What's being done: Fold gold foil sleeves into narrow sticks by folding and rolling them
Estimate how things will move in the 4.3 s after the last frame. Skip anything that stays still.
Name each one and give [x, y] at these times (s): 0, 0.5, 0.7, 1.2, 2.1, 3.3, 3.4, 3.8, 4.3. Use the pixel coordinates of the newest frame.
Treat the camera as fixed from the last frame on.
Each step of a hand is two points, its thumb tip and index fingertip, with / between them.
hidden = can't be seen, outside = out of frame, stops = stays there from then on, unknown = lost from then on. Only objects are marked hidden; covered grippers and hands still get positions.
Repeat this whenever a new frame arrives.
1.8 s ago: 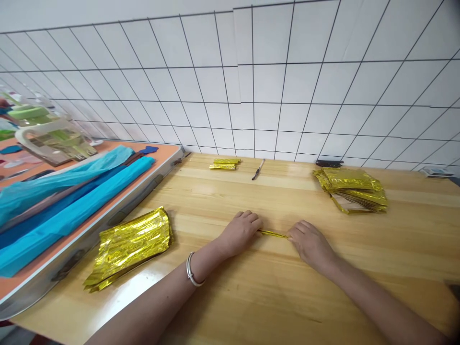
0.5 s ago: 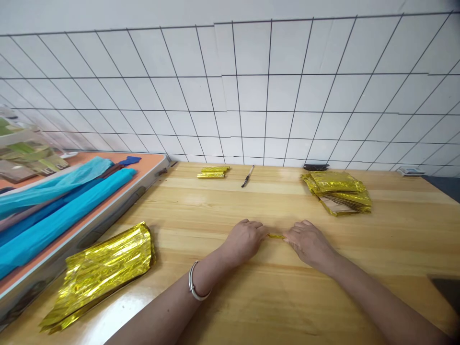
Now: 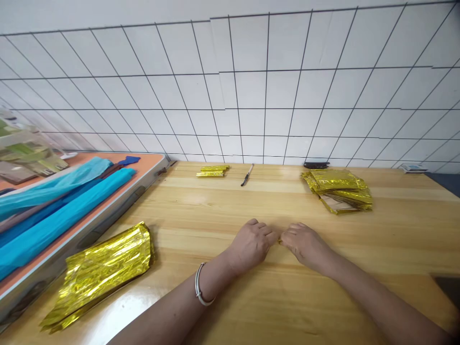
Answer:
folded gold foil strip: [279, 241] [277, 237] [277, 235] [275, 233] [270, 230] [249, 206] [246, 205] [241, 212] [239, 218]
left hand: [269, 241]/[269, 245] [265, 236]/[264, 241] [264, 235]/[264, 239] [266, 233]/[257, 236] [250, 223]/[251, 227] [255, 213]/[258, 214] [249, 209]/[253, 211] [236, 197]/[240, 197] [225, 190]/[227, 194]
right hand: [286, 241]/[288, 250] [287, 239]/[289, 246] [289, 239]/[288, 243] [290, 237]/[288, 241] [288, 240]/[296, 246] [257, 226]/[261, 238] [252, 225]/[256, 236] [249, 230]/[253, 242] [248, 233]/[259, 243]

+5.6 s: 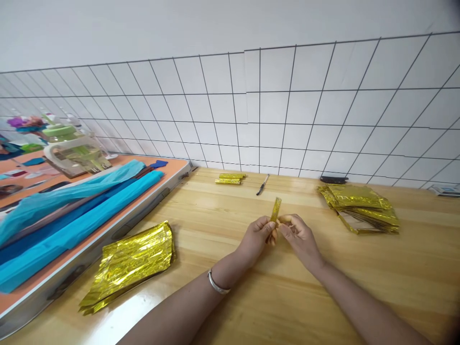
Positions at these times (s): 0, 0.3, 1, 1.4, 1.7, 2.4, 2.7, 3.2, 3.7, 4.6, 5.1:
folded gold foil strip: [274, 219] [282, 226] [285, 228] [289, 225] [290, 223] [283, 218] [280, 232] [278, 227] stops
left hand: [274, 221]/[276, 230] [283, 231]/[280, 244] [284, 235]/[281, 247] [285, 234]/[284, 243] [282, 232]/[283, 241] [268, 229]/[270, 231] [271, 238]/[274, 238] [264, 227]/[266, 230] [262, 221]/[260, 227] [260, 218]/[252, 227] [262, 217]/[255, 228]
right hand: [281, 227]/[280, 229] [284, 224]/[282, 234] [293, 215]/[285, 217] [303, 208]/[297, 208] [305, 205]/[299, 207] [298, 213]/[295, 205] [281, 233]/[283, 238] [292, 227]/[297, 233] [294, 229]/[300, 237] [298, 228]/[306, 238] [285, 229]/[284, 224]

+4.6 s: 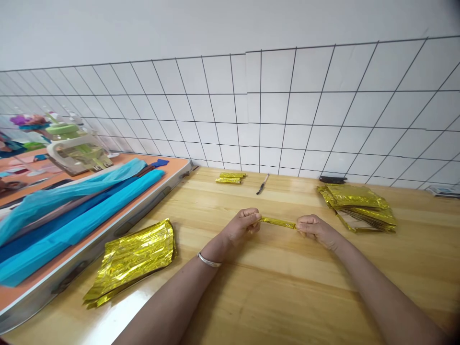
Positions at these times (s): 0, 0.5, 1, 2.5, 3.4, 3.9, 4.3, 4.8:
left hand: [261, 215]/[252, 225] [263, 215]/[255, 226] [276, 222]/[271, 224] [279, 224]/[276, 219] [272, 219]/[268, 208] [278, 230]/[278, 229] [272, 221]/[272, 223] [278, 226]/[274, 228]
right hand: [297, 226]/[305, 236] [285, 227]/[284, 223] [280, 225]/[279, 233] [284, 229]/[282, 218] [285, 226]/[283, 219] [287, 228]/[282, 223] [290, 219]/[295, 209] [293, 219]/[295, 210]

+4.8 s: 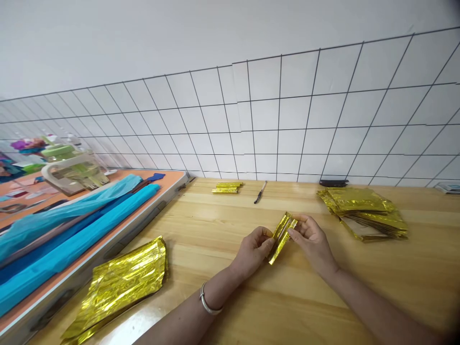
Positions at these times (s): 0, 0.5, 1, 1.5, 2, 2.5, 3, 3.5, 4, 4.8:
folded gold foil strip: [282, 238] [278, 246] [276, 249] [278, 246] [278, 247] [282, 249] [284, 248] [279, 237] [272, 225] [265, 230]
left hand: [275, 239]/[272, 241] [277, 242]/[274, 237] [277, 244]/[278, 239] [277, 243]/[279, 237] [277, 245]/[280, 238] [280, 249]/[283, 242] [284, 259]/[284, 243] [273, 248]/[280, 236] [261, 228]/[257, 212] [269, 234]/[269, 228]
right hand: [292, 230]/[293, 220] [286, 237]/[285, 224] [285, 239]/[284, 225] [285, 239]/[286, 222] [285, 238]/[286, 222] [285, 237]/[287, 221] [286, 236]/[288, 222] [287, 236]/[286, 216] [290, 231]/[290, 222] [280, 249]/[278, 241]

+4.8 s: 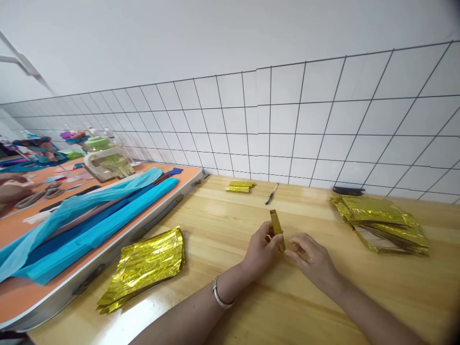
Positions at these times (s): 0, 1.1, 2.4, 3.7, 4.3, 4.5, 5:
folded gold foil strip: [277, 231] [291, 248] [298, 246] stops
left hand: [281, 236]/[281, 230] [284, 245]/[295, 234] [291, 255]/[299, 247] [288, 251]/[300, 243] [287, 248]/[297, 240] stops
right hand: [291, 252]/[290, 244] [302, 245]/[297, 238] [303, 255]/[302, 245] [304, 251]/[299, 241] [301, 251]/[296, 238] [298, 252]/[295, 237] [297, 251]/[297, 234]

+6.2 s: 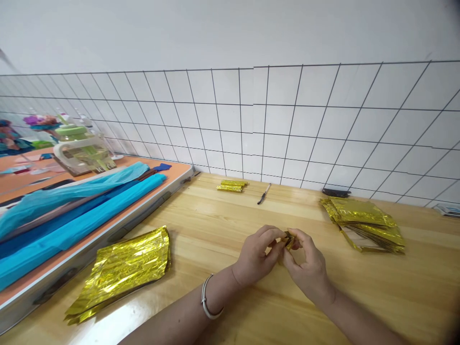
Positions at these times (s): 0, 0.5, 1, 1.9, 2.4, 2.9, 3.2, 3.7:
right hand: [288, 248]/[291, 231] [292, 249]/[291, 229] [297, 250]/[292, 227] [297, 245]/[290, 235] [294, 247]/[290, 236] [292, 247]/[287, 241] [291, 247]/[286, 244] [291, 246]/[290, 231]

